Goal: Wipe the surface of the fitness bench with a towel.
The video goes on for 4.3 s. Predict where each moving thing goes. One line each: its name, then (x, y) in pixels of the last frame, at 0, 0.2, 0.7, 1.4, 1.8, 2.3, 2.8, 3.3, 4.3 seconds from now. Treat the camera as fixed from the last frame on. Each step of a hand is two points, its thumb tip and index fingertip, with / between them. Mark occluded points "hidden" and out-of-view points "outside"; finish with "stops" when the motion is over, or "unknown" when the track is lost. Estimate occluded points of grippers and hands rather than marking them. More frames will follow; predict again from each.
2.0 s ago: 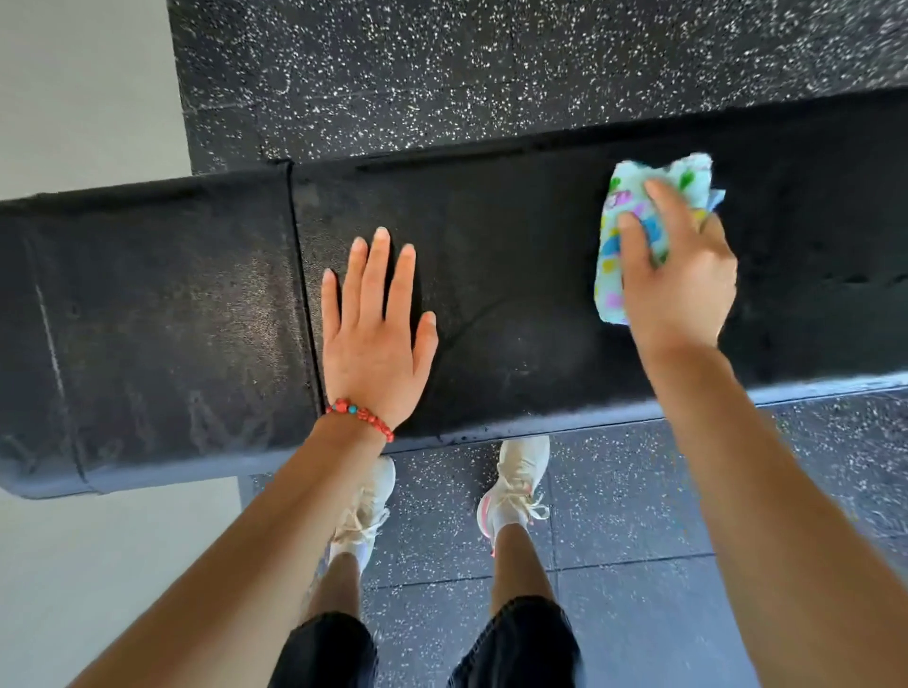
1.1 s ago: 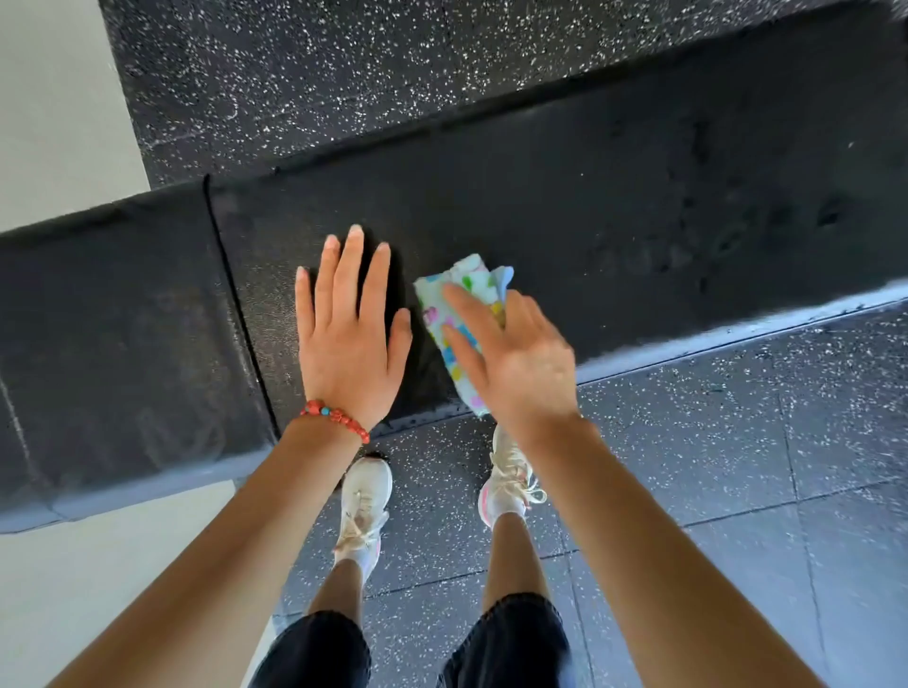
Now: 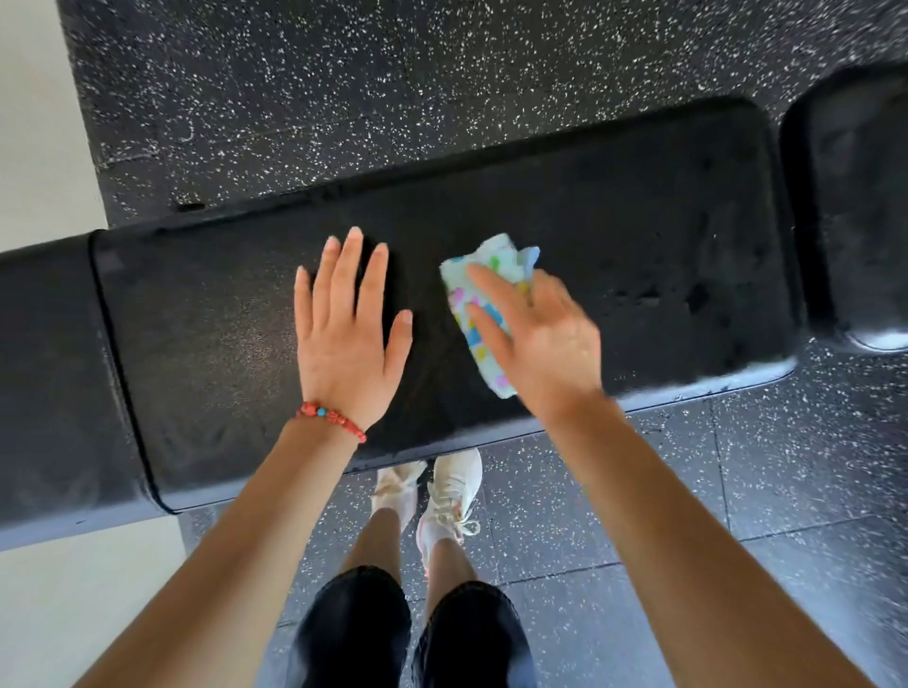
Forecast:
colorful patterned towel: (487, 308) (617, 229) (606, 173) (681, 151) (781, 164) (718, 244) (664, 300) (595, 373) outside
left hand: (397, 302)/(371, 248) (407, 295)/(383, 240) (407, 298)/(383, 243) (482, 287)/(451, 228) (567, 259)/(543, 199) (531, 306)/(508, 248) (530, 312)/(505, 257) (522, 357)/(498, 302) (788, 309)/(753, 250)
right hand: (480, 298)/(479, 271) (603, 206)/(623, 176) (583, 158)/(598, 125) (654, 142)/(661, 118) (770, 148)/(772, 120) (702, 234)/(698, 204) (661, 295)/(652, 265) (586, 365)/(581, 336) outside

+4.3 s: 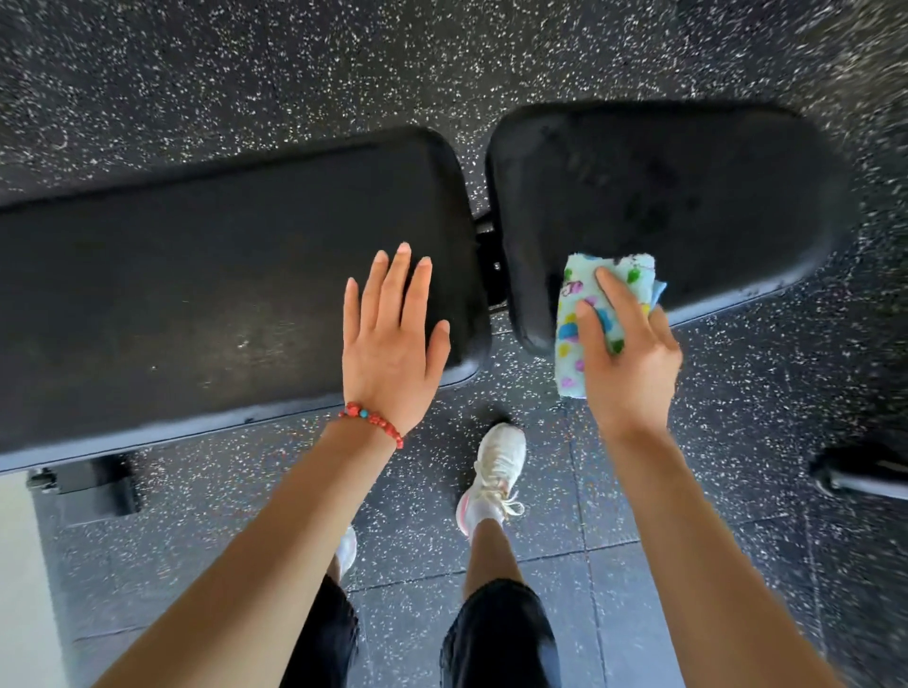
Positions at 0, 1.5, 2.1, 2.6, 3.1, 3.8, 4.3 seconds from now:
colorful patterned towel: (599, 318) (577, 164) (640, 191) (706, 186) (706, 224) (617, 293) (754, 219)
left hand: (437, 316)/(417, 263) (475, 226)/(445, 181) (550, 213)/(526, 162) (583, 215)/(563, 162) (579, 215)/(561, 169) (554, 263)/(545, 208) (603, 258)/(588, 209)
right hand: (585, 304)/(595, 269) (570, 148)/(567, 131) (630, 179)/(623, 161) (696, 171)/(690, 153) (690, 209)/(688, 191) (605, 283)/(599, 258) (744, 204)/(736, 187)

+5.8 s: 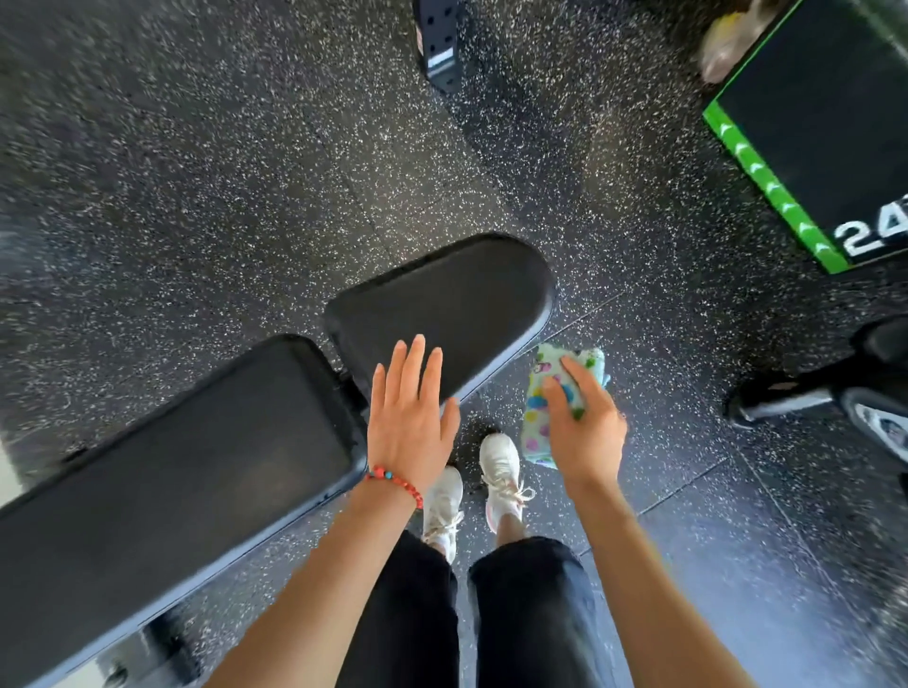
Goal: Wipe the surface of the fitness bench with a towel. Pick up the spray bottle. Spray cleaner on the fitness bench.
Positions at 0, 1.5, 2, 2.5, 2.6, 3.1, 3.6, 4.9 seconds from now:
colorful patterned towel: (559, 400) outside outside outside outside outside outside outside
left hand: (451, 395)/(432, 361) outside outside outside outside outside outside outside
right hand: (549, 380)/(559, 356) outside outside outside outside outside outside outside

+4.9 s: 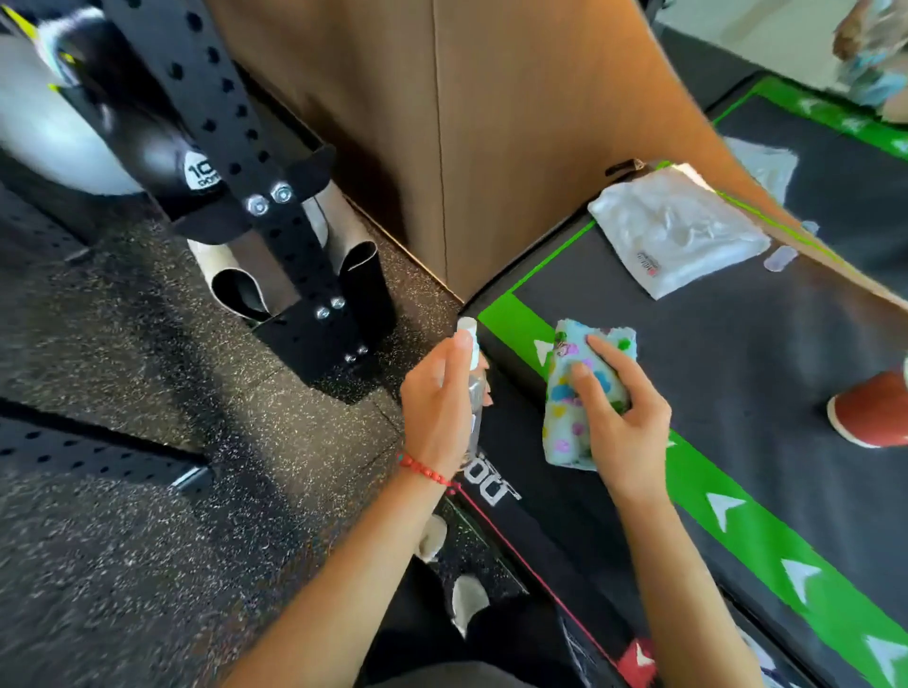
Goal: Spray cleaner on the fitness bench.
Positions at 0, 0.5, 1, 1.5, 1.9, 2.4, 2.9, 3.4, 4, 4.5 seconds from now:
colorful patterned towel: (585, 390) (420, 482) outside outside outside outside outside outside outside hidden
small clear spray bottle: (471, 393) (339, 567) outside outside outside outside outside outside outside hidden
left hand: (468, 323)/(487, 380) (284, 522)/(329, 555) outside outside outside outside outside outside unknown
right hand: (577, 364)/(585, 339) (398, 466)/(394, 436) outside outside outside outside outside outside outside unknown

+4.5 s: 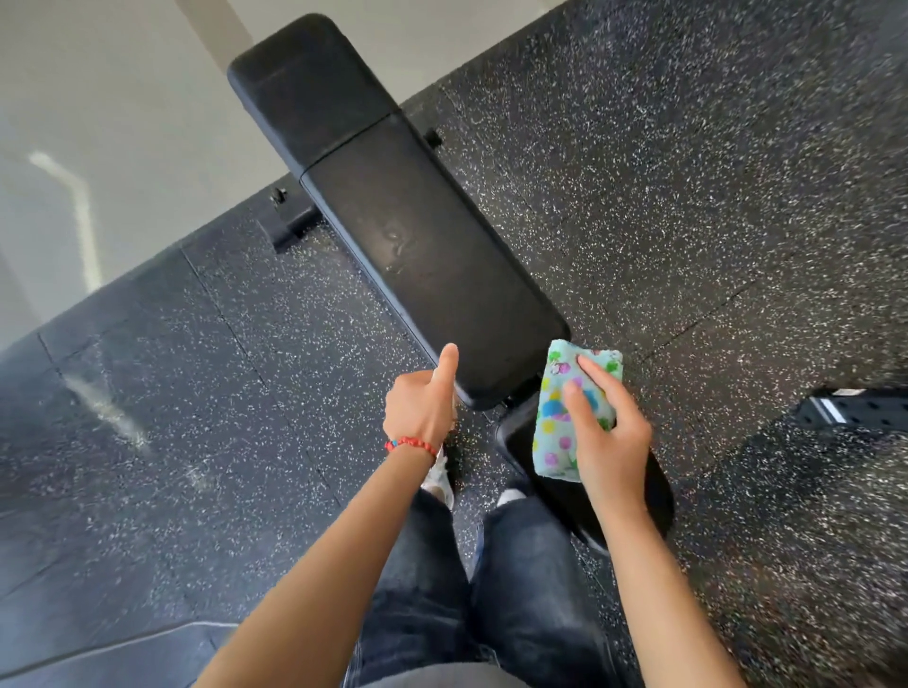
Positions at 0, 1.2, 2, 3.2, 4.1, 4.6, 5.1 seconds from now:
colorful patterned towel: (573, 407) (453, 233) (323, 86) outside outside outside outside
small clear spray bottle: (450, 417) (327, 273) (204, 133) outside outside outside outside
left hand: (452, 341)/(440, 400) (317, 199)/(323, 253) (199, 67)/(204, 109) outside outside outside outside
right hand: (569, 379)/(575, 356) (446, 212)/(451, 192) (318, 67)/(327, 51) outside outside outside outside

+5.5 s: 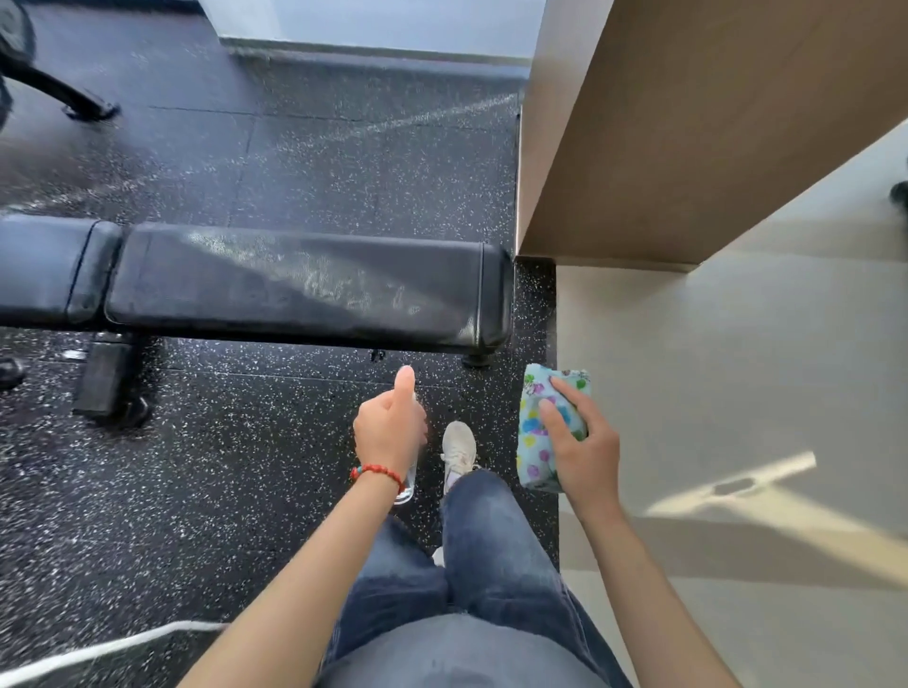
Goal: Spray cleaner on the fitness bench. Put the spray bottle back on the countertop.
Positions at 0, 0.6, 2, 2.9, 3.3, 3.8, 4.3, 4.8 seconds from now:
colorful patterned towel: (550, 423) (515, 304) (229, 233) (47, 147) outside outside outside outside
small clear spray bottle: (410, 452) (422, 320) (112, 293) outside outside outside outside outside
left hand: (401, 367)/(425, 420) (415, 254)/(432, 297) (99, 241)/(136, 271) outside outside outside outside outside
right hand: (541, 402)/(547, 379) (506, 288)/(512, 274) (223, 224)/(229, 204) (33, 142)/(28, 129) outside outside outside outside

